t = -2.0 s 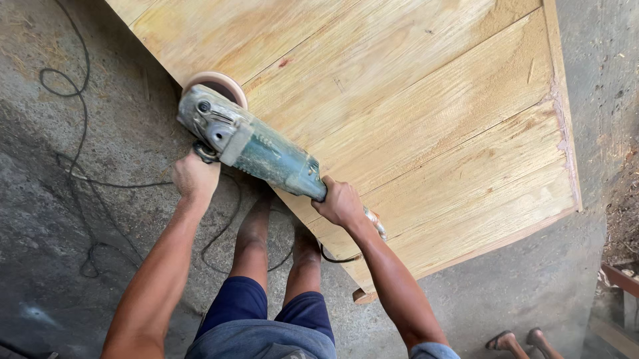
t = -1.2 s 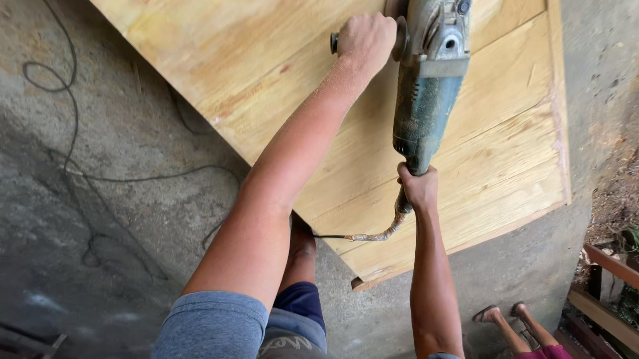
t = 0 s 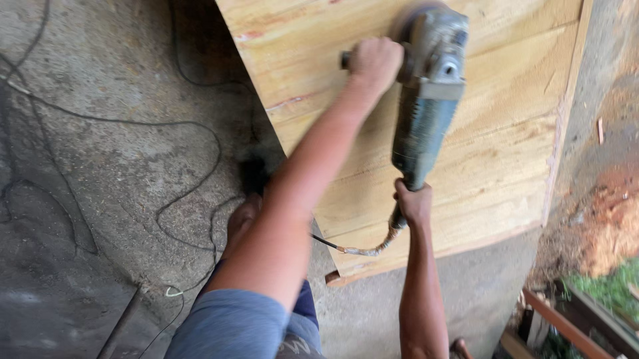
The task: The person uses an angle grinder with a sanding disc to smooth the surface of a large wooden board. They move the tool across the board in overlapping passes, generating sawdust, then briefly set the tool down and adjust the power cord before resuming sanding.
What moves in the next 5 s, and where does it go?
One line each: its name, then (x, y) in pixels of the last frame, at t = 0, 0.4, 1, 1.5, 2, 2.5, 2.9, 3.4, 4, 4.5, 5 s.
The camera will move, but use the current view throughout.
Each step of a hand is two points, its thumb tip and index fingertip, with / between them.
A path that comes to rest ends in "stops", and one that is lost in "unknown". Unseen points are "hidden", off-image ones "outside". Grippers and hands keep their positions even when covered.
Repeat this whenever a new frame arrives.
teal and silver angle grinder: (431, 100) (346, 129) (357, 147) (339, 165) (384, 157) (374, 170) (310, 162) (347, 168) (366, 171) (356, 177) (326, 190)
left hand: (391, 58)/(388, 64) (295, 114)/(297, 112) (304, 130)/(305, 127) (290, 156)/(289, 152) (335, 140)/(335, 139) (326, 154)/(327, 152) (265, 157)/(258, 153) (293, 150)/(292, 152) (314, 151)/(313, 151) (306, 161)/(306, 160) (279, 181)/(275, 179)
right hand: (399, 182)/(400, 189) (352, 205)/(359, 203) (365, 222)/(373, 217) (358, 230)/(366, 224) (390, 224)/(397, 220) (374, 239)/(379, 237) (336, 230)/(346, 227) (354, 237)/(361, 235) (368, 237)/(376, 235) (353, 245)/(360, 243) (341, 255)/(350, 247)

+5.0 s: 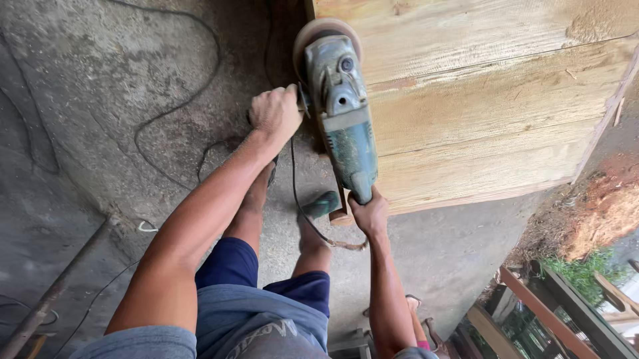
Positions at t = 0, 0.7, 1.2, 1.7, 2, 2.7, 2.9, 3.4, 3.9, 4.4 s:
teal and silver angle grinder: (345, 120) (324, 100) (453, 111) (321, 89) (426, 80) (382, 111) (343, 118) (351, 121) (421, 124) (369, 125)
left hand: (294, 102)/(290, 99) (278, 89)/(269, 88) (413, 64)/(409, 69) (278, 76)/(269, 75) (368, 57)/(366, 56) (328, 94)/(327, 91) (294, 111)/(289, 109) (296, 113)/(295, 110) (368, 100)/(366, 102) (318, 116)/(314, 109)
right hand: (351, 195)/(360, 188) (352, 178)/(361, 175) (413, 183)/(414, 187) (361, 168)/(369, 157) (420, 163)/(426, 158) (384, 189)/(393, 185) (367, 193)/(377, 188) (369, 195)/(378, 187) (409, 200)/(419, 200) (385, 194)/(395, 185)

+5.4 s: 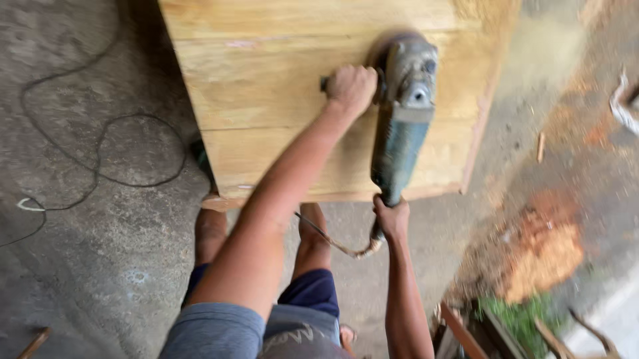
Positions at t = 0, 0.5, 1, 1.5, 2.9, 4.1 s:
teal and silver angle grinder: (405, 118) (268, 123) (262, 123) (382, 143) (282, 144) (365, 134)
left hand: (372, 80)/(369, 84) (216, 112)/(215, 110) (213, 114)/(207, 112) (336, 107)/(334, 111) (232, 138)/(231, 134) (322, 109)/(323, 113)
right hand: (379, 196)/(383, 201) (289, 200)/(301, 192) (296, 199)/(308, 193) (363, 216)/(368, 218) (303, 215)/(315, 209) (352, 206)/(357, 208)

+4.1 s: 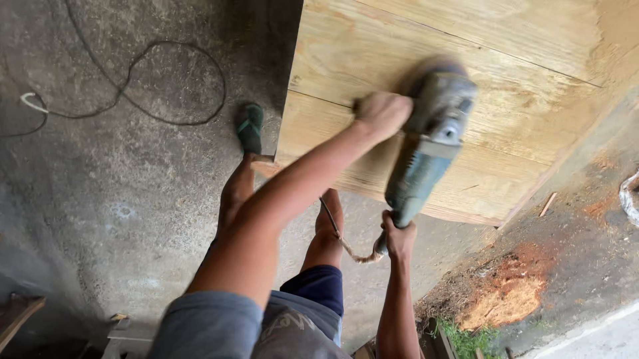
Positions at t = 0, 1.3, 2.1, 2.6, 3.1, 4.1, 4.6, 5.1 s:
teal and silver angle grinder: (429, 148) (412, 135) (458, 126) (463, 131) (334, 56) (466, 103) (349, 41) (516, 134)
left hand: (398, 109)/(396, 113) (380, 96)/(376, 99) (421, 89)/(415, 89) (431, 91)/(426, 95) (293, 35)/(286, 30) (439, 51)/(435, 55) (307, 14)/(298, 7) (505, 80)/(499, 84)
right hand: (386, 212)/(388, 216) (379, 207)/(381, 212) (436, 199)/(440, 199) (421, 206)/(421, 210) (346, 154)/(357, 150) (415, 179)/(414, 182) (366, 140)/(375, 135) (453, 194)/(448, 200)

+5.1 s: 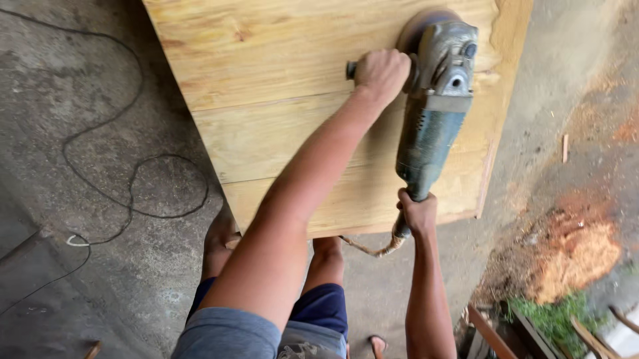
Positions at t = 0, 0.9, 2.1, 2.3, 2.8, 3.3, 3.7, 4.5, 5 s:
teal and silver angle grinder: (437, 108) (279, 85) (274, 126) (307, 136) (453, 145) (298, 150) (411, 103) (229, 23) (345, 20)
left hand: (399, 61)/(396, 67) (232, 82)/(221, 81) (236, 125)/(227, 124) (266, 132)/(258, 132) (417, 105)/(412, 110) (262, 155)/(256, 152) (357, 80)/(356, 80) (173, 19)/(167, 14) outside
right hand: (403, 191)/(404, 196) (327, 174)/(337, 163) (322, 198)/(332, 187) (346, 208)/(355, 197) (420, 215)/(421, 217) (347, 216)/(355, 203) (404, 190)/(409, 188) (269, 128)/(284, 121) (337, 137)/(345, 140)

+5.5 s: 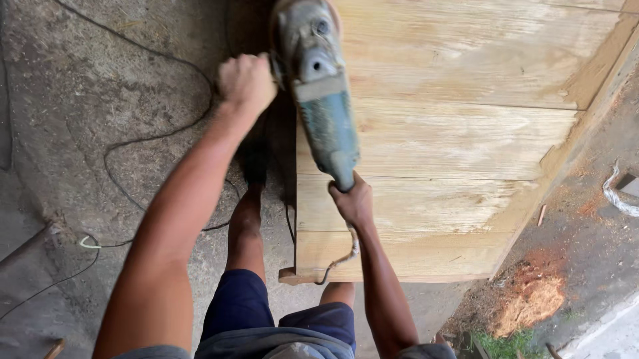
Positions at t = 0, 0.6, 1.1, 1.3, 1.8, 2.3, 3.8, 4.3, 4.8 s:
teal and silver angle grinder: (321, 92) (415, 109) (371, 108) (289, 106) (439, 119) (312, 119) (404, 132) (364, 173) (332, 191)
left hand: (262, 76)/(259, 69) (370, 69)/(367, 73) (318, 82)/(317, 84) (242, 95)/(238, 91) (403, 78)/(398, 82) (269, 106)/(264, 103) (366, 105)/(363, 104) (330, 175)/(319, 164) (291, 207)/(276, 203)
right hand: (329, 184)/(339, 179) (387, 193)/(389, 198) (364, 195)/(367, 195) (322, 192)/(332, 184) (400, 198)/(400, 203) (338, 201)/(345, 193) (391, 209)/(395, 203) (383, 235)/(387, 224) (372, 251)/(378, 233)

